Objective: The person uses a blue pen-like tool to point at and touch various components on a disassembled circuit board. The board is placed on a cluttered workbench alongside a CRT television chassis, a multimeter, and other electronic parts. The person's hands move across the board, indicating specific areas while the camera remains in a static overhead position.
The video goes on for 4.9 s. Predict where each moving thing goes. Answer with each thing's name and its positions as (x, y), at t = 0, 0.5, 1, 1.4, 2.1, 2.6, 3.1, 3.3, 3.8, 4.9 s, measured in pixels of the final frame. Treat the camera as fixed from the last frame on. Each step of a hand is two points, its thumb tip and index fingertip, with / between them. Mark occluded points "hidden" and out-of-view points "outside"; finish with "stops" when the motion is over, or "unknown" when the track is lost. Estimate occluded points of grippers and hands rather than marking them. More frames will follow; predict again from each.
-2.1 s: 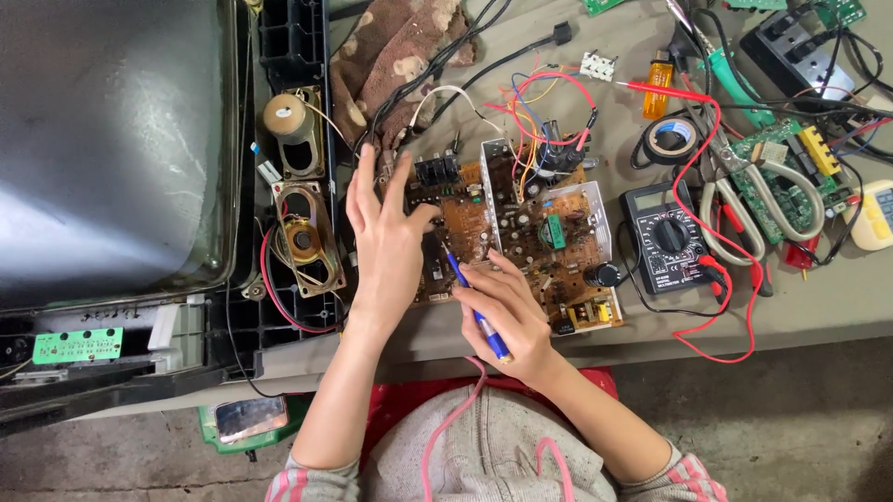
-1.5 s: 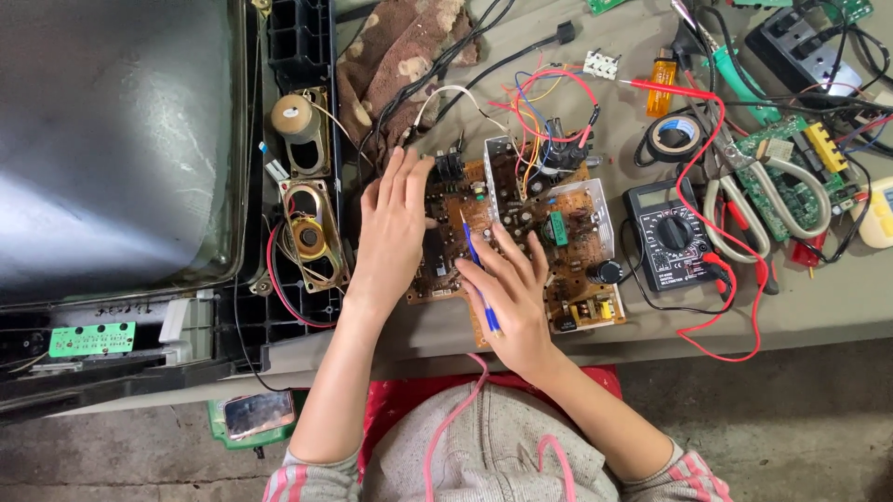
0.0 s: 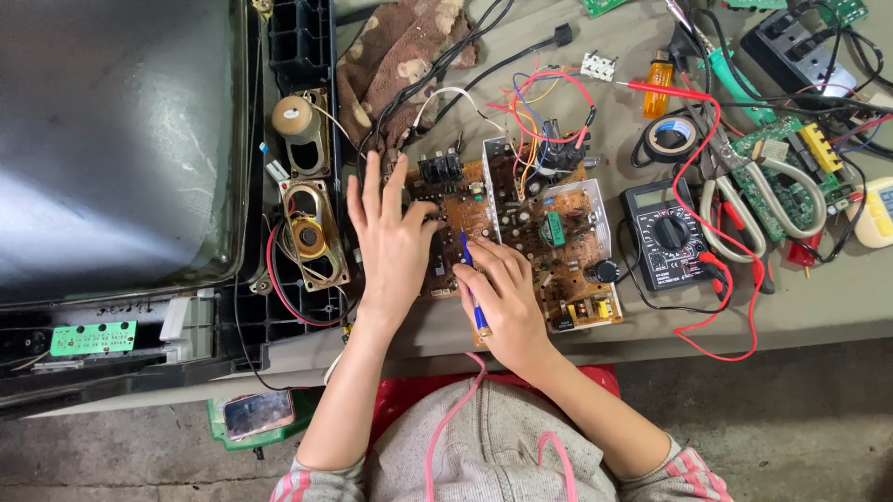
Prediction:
blue pen-like tool: (473, 284) (474, 286) (474, 283) (472, 285) (471, 286) (468, 284) (427, 264) (416, 267) (414, 269) (438, 265)
left hand: (438, 222)/(430, 215) (438, 221)/(430, 221) (440, 221)/(439, 214) (439, 213)/(437, 215) (439, 218)/(440, 212) (398, 258)/(385, 220) (397, 266)/(382, 228) (400, 265)/(385, 227) (409, 261)/(388, 228) (400, 266)/(392, 227)
right hand: (460, 277)/(456, 269) (460, 277)/(455, 270) (460, 278)/(456, 271) (459, 279)/(454, 271) (459, 281)/(454, 273) (455, 281)/(447, 271) (414, 261)/(404, 252) (405, 261)/(395, 255) (407, 260)/(400, 253) (424, 262)/(415, 251)

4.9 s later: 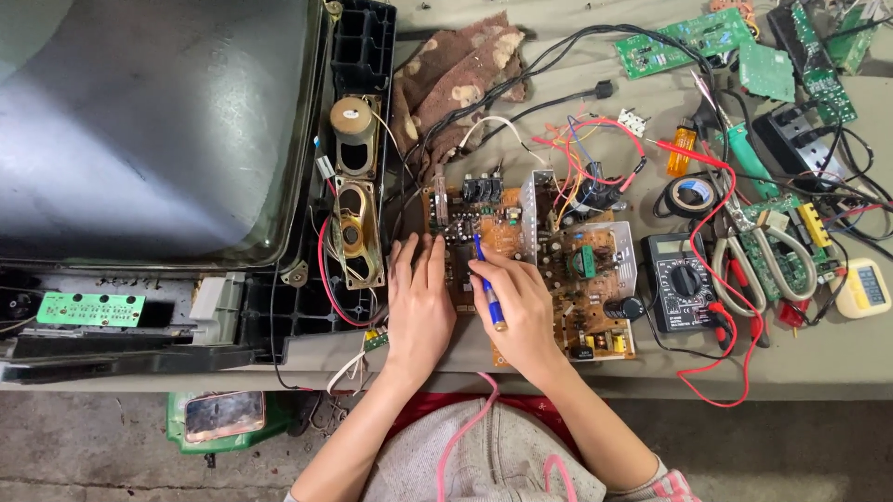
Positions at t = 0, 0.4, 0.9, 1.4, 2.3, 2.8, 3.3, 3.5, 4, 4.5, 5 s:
blue pen-like tool: (487, 282) (480, 275) (464, 282) (474, 282) (474, 276) (482, 289) stops
left hand: (438, 278)/(439, 239) (439, 275)/(439, 237) (440, 273)/(438, 238) (437, 273)/(436, 239) (435, 275)/(434, 238) (450, 280)/(455, 242) (460, 277)/(462, 240) (460, 274)/(462, 241) (472, 278)/(467, 239) stops

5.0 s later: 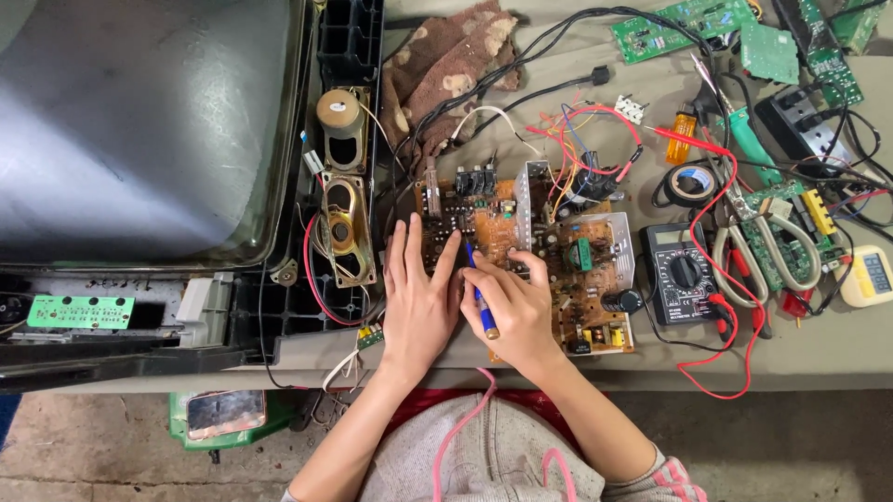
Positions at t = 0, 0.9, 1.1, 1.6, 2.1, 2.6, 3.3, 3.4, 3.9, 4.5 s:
blue pen-like tool: (479, 290) (478, 291) (478, 291) (481, 291) (476, 293) (482, 288) (482, 290) (482, 286) (480, 263) (473, 266)
left hand: (460, 274)/(457, 235) (464, 278)/(455, 231) (463, 278)/(454, 232) (464, 277)/(444, 230) (460, 279)/(438, 230) (465, 275)/(439, 229) (465, 276)/(454, 234) stops
right hand: (470, 279)/(465, 275) (470, 279)/(464, 276) (469, 279)/(464, 276) (470, 279)/(466, 276) (467, 279)/(464, 276) (470, 277)/(467, 274) (471, 277)/(465, 274) (474, 275)/(465, 272) (466, 262)/(463, 256) (460, 257)/(456, 257)

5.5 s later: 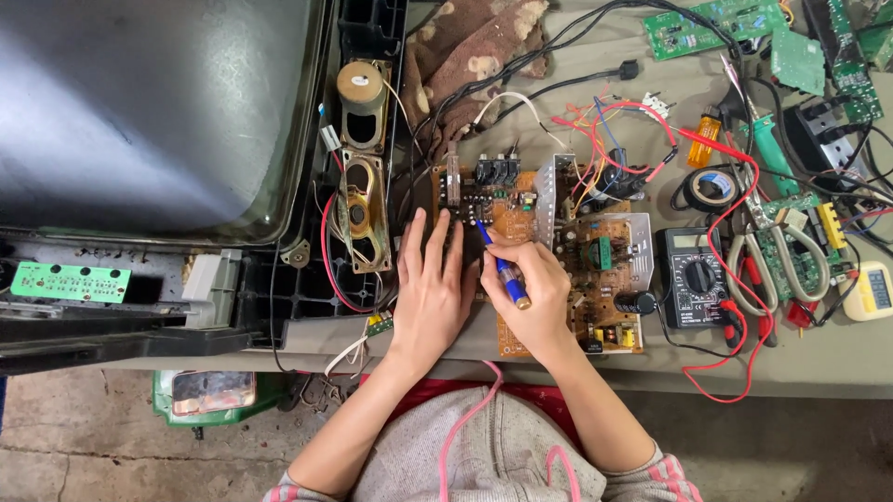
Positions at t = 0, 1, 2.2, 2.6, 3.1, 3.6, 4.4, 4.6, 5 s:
blue pen-like tool: (501, 264) (497, 261) (501, 267) (501, 270) (507, 274) stops
right hand: (488, 252)/(486, 253) (484, 249)/(484, 250) (488, 252)/(485, 256) (491, 257)/(488, 261) (496, 262)/(493, 264) stops

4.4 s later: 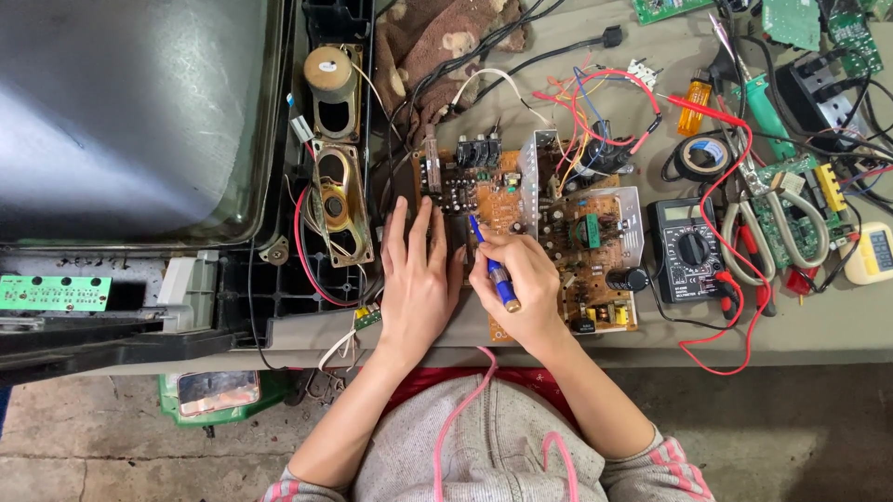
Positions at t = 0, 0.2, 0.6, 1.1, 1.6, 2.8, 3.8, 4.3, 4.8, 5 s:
blue pen-like tool: (493, 264) (490, 263) (489, 262) (490, 264) (492, 263) (506, 274) (532, 287) (589, 313) (666, 332) (668, 331)
left hand: (462, 249)/(439, 212) (461, 249)/(439, 213) (460, 250)/(438, 214) (460, 251)/(438, 213) (460, 251)/(437, 214) (453, 249)/(442, 215) (470, 225)/(458, 189) (462, 253)/(465, 223) (501, 293)/(502, 275) (509, 295)/(507, 279)
right hand: (482, 250)/(481, 252) (480, 250)/(480, 252) (479, 250)/(478, 254) (481, 251)/(480, 256) (484, 250)/(483, 256) (494, 266)/(492, 259) (519, 284)/(516, 275) (570, 301)/(582, 293) (660, 315)/(661, 301) (660, 318)/(657, 299)

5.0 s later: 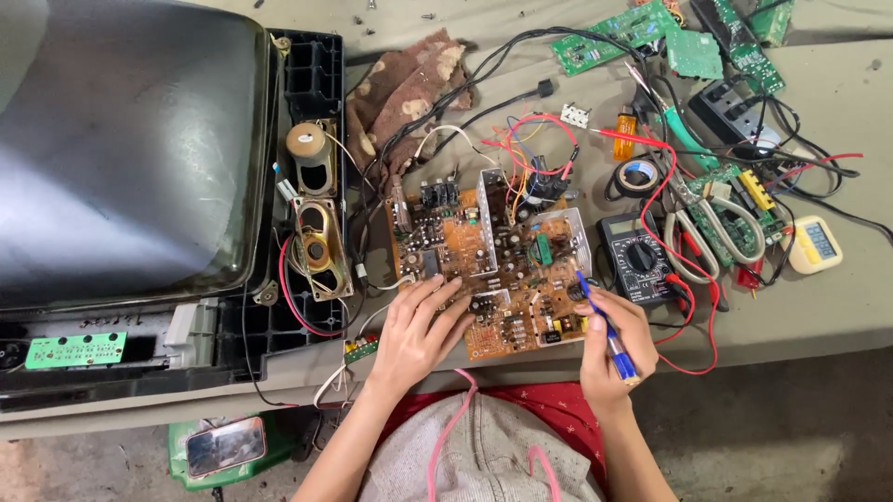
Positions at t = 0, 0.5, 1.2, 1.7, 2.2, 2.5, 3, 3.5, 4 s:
blue pen-like tool: (606, 326) (620, 352) (550, 319) (558, 323) (556, 325) (559, 322) (558, 314) (561, 316) (564, 321)
right hand: (596, 315)/(594, 300) (613, 327)/(595, 324) (557, 322)/(544, 311) (548, 321)/(537, 315) (543, 320)/(534, 314) (545, 318)/(539, 304) (560, 319)/(546, 302) stops

